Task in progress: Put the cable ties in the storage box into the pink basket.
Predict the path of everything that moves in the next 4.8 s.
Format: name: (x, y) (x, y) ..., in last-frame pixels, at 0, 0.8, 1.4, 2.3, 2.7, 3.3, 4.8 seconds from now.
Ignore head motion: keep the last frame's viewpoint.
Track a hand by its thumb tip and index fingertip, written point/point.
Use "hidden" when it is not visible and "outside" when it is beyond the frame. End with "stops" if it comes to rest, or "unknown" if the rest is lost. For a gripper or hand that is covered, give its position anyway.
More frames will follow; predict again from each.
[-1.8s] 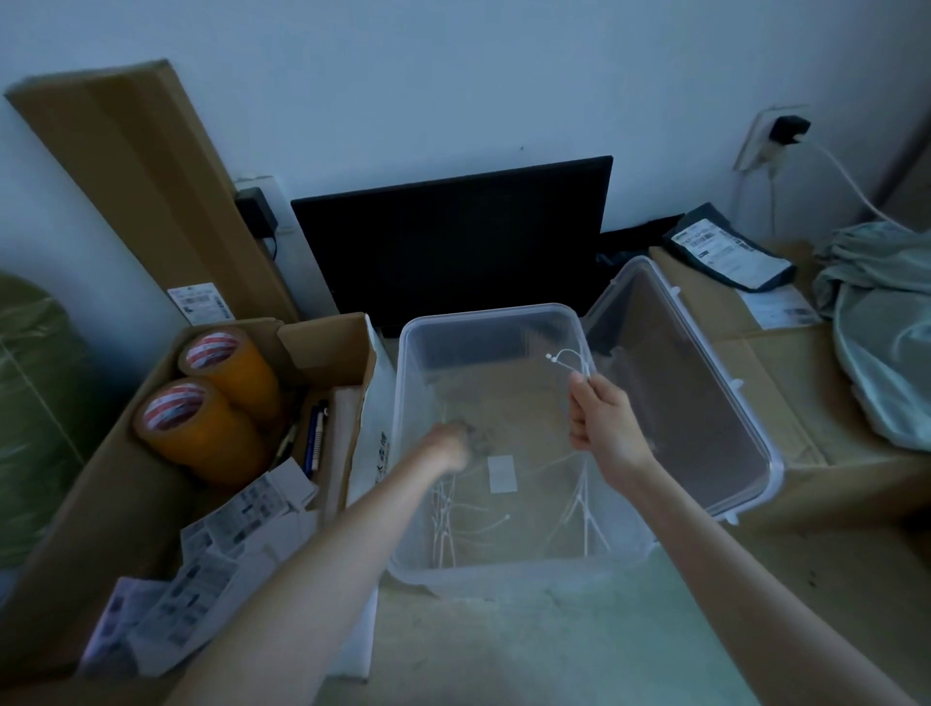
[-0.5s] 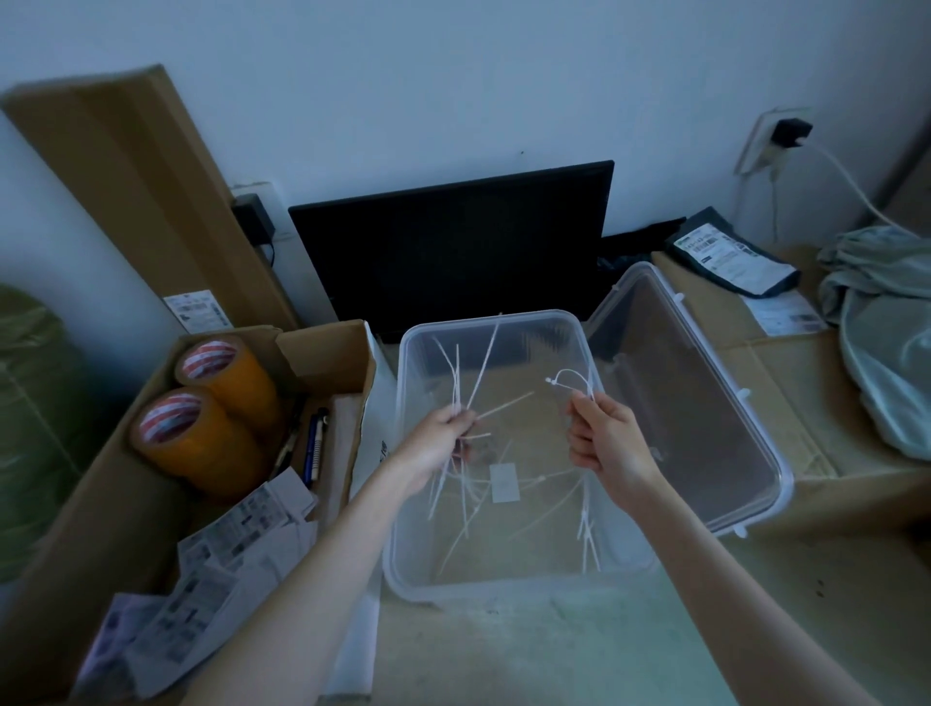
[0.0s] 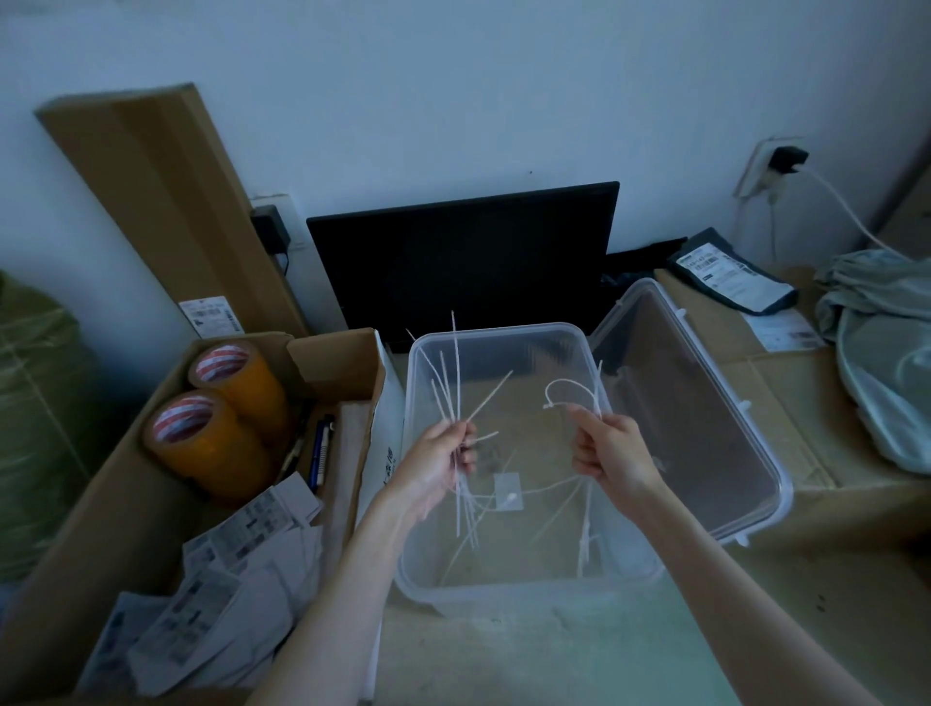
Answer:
bunch of white cable ties: (594, 459) (596, 449) (585, 461) (563, 456) (565, 458) (597, 466) (582, 477)
left hand: (468, 427)/(482, 434) (506, 473)/(517, 481) (498, 446)/(499, 473) (541, 458)/(534, 489) (536, 474)/(535, 510) (450, 407)/(454, 426) (489, 422)/(500, 422)
right hand: (567, 410)/(598, 432) (576, 417)/(578, 420) (550, 424)/(545, 418) (551, 423)/(555, 432) (590, 401)/(595, 413) (564, 426)/(578, 428) (532, 450)/(548, 455)

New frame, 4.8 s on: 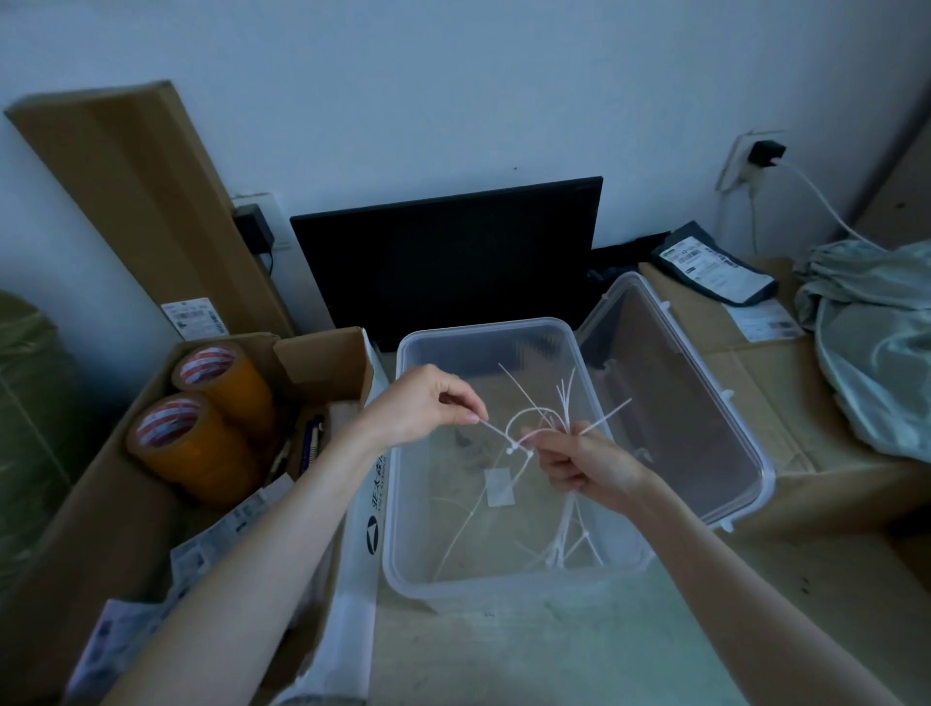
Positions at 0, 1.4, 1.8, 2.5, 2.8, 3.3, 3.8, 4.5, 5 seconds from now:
bunch of white cable ties: (570, 469) (588, 443) (586, 446) (578, 444) (570, 433) (600, 453) outside outside outside
left hand: (477, 417)/(488, 417) (456, 520)/(455, 503) (469, 446)/(479, 446) (528, 484)/(523, 490) (546, 456)/(529, 451) (547, 483)/(547, 514) outside outside outside
right hand: (520, 444)/(536, 448) (577, 382)/(602, 420) (576, 384)/(593, 421) (587, 381)/(599, 418) (592, 368)/(587, 411) (620, 400)/(618, 440) outside outside outside

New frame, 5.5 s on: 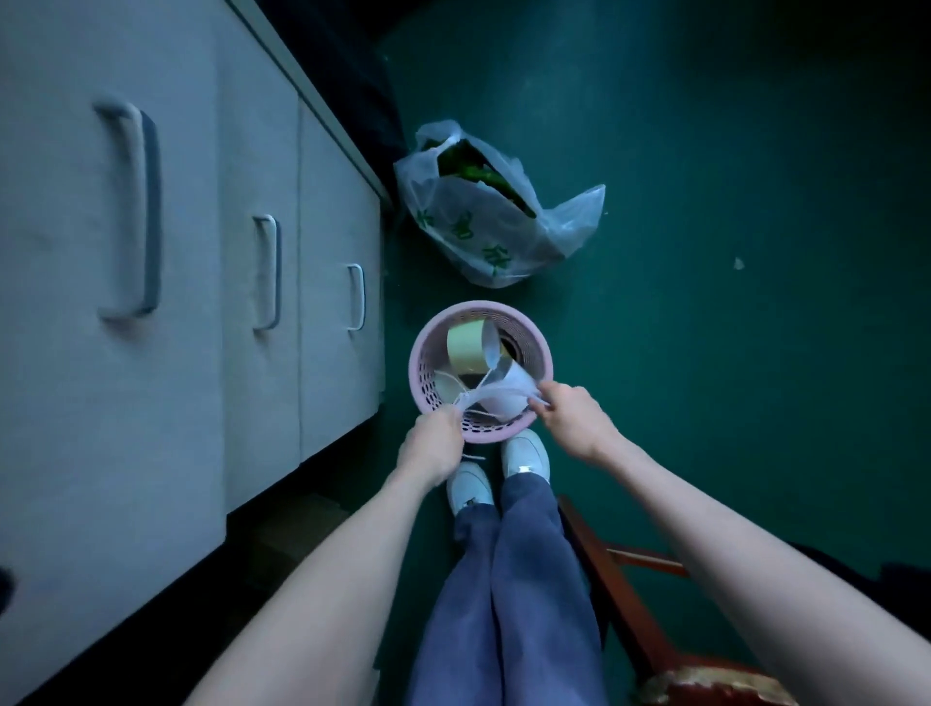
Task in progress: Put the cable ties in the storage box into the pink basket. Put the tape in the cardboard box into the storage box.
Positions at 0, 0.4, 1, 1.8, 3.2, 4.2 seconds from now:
bunch of white cable ties: (487, 393) (498, 374) (488, 366) (483, 373) (483, 373) hidden
left hand: (449, 417)/(454, 433) (459, 398)/(468, 408) (437, 395)/(444, 380) (469, 428)/(447, 370) unknown
right hand: (532, 397)/(545, 413) (554, 381)/(549, 369) (569, 402)/(564, 385) (552, 407)/(534, 389) unknown

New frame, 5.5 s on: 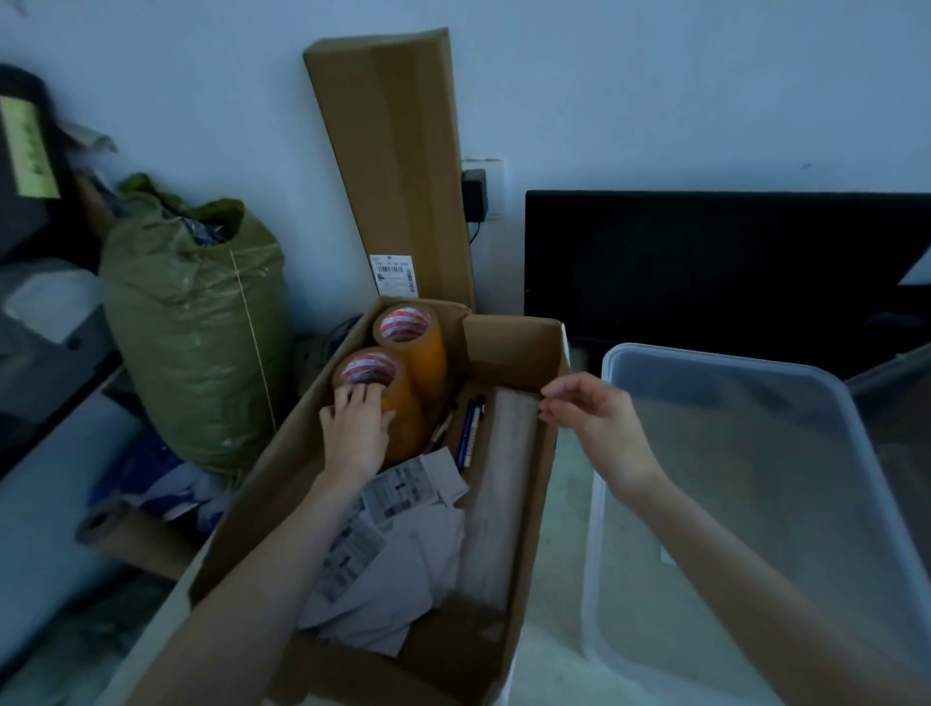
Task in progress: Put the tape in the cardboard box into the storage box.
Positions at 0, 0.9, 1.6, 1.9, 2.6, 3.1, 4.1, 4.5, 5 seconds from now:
roll of brown packing tape: (370, 378) (489, 408) (587, 395) (680, 397) (636, 456) (632, 477) stops
roll of brown packing tape: (396, 409) (396, 409) (396, 394) (494, 374) (569, 369) (659, 401) (647, 440) stops
roll of brown packing tape: (403, 428) (403, 428) (403, 428) (403, 428) (403, 428) (403, 428) (403, 428) (403, 428) (387, 407)
left hand: (391, 410)/(382, 385) (476, 458)/(478, 419) (412, 424)/(414, 388) (490, 417)/(499, 389) (548, 421)/(563, 390) (588, 441)/(629, 431) (556, 431)/(571, 430) (444, 431)/(436, 394) (396, 437)/(403, 419)
right hand: (547, 407)/(542, 398) (520, 412)/(518, 406) (622, 411)/(610, 407) (703, 420)/(694, 417) (667, 470)/(658, 465) (659, 403)/(657, 384) (663, 449)/(668, 431) (646, 457)/(637, 444) (595, 462)/(586, 454)

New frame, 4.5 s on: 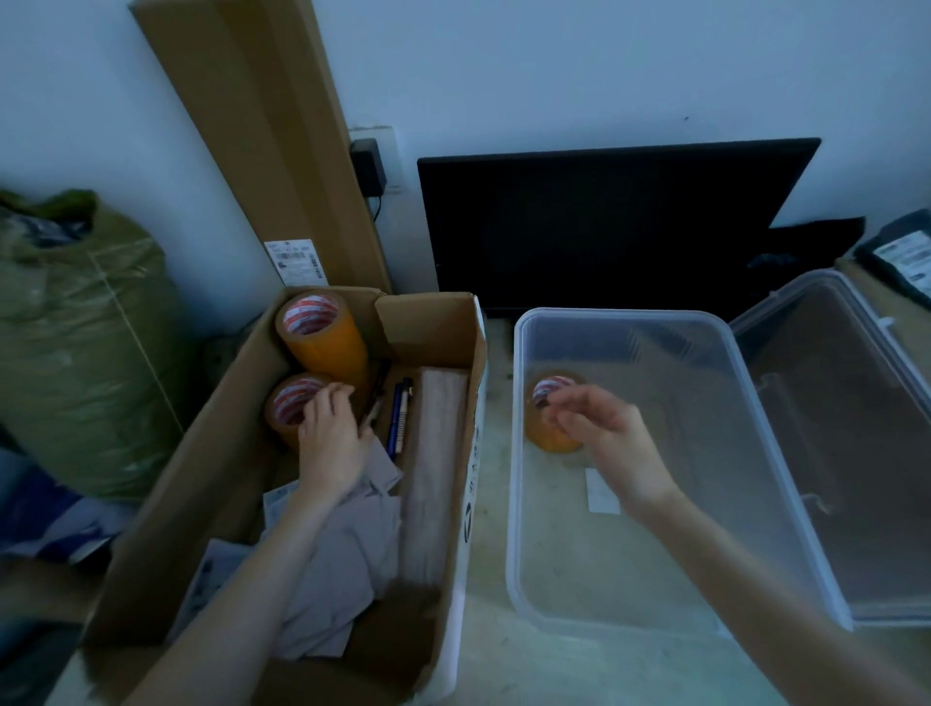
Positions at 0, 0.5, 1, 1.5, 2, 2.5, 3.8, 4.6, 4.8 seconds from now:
roll of brown packing tape: (298, 405) (302, 404) (412, 422) (454, 405) (459, 404) (535, 368) (563, 394) (537, 426) (537, 426)
roll of brown packing tape: (312, 433) (312, 433) (312, 433) (312, 433) (308, 421) (357, 364) (468, 383) stops
clear plastic storage box: (647, 469) (647, 469) (647, 469) (647, 469) (647, 469) (647, 469) (647, 469) (616, 497) (611, 502)
left hand: (364, 421)/(352, 384) (315, 435)/(321, 415) (407, 473)/(413, 458) (355, 433)/(342, 395) (313, 451)/(319, 431) (363, 402)/(364, 378) (460, 436)/(465, 407) (454, 443)/(464, 414) (451, 441)/(462, 409)
right hand: (558, 420)/(547, 409) (509, 432)/(497, 426) (458, 417)/(454, 412) (505, 410)/(497, 411) (514, 413)/(503, 413) (582, 381)/(566, 387) (597, 406)/(581, 410) (605, 443)/(596, 443) (629, 437)/(640, 432)

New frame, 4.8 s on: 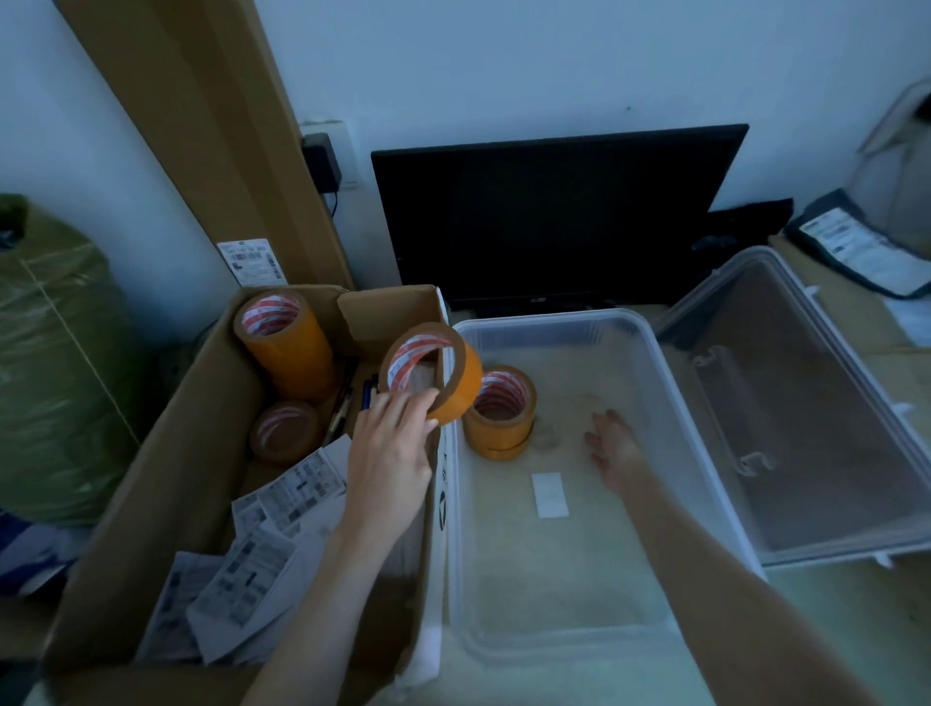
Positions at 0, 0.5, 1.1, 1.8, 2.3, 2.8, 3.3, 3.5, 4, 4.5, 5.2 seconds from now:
roll of brown packing tape: (431, 374) (459, 373) (530, 362) (505, 378) (477, 383) stops
roll of brown packing tape: (274, 320) (274, 320) (274, 320) (274, 320) (270, 318) (342, 309) (432, 376) (456, 364) (474, 371) (506, 358) (509, 366)
roll of brown packing tape: (288, 349) (288, 349) (288, 349) (288, 349) (288, 349) (288, 349) (288, 349) (288, 349) (284, 338) (364, 320) (411, 338)
left hand: (421, 429)/(429, 396) (436, 431)/(452, 395) (463, 405)/(478, 377) (379, 382)/(381, 362) (294, 348)/(290, 317) (336, 360)/(343, 331) (422, 431)/(433, 402) (394, 387)/(387, 341) (297, 387)/(297, 335) (363, 364)/(367, 332) (398, 392)/(410, 353)
right hand: (593, 415)/(604, 410) (594, 398)/(591, 389) (553, 362)/(545, 376) (532, 359)/(530, 349) (475, 381)/(462, 374) (472, 358)/(466, 345) (470, 374)/(464, 372) (492, 365)/(481, 366) (509, 374)/(496, 371) (535, 354)/(531, 351) (537, 352)/(547, 385)

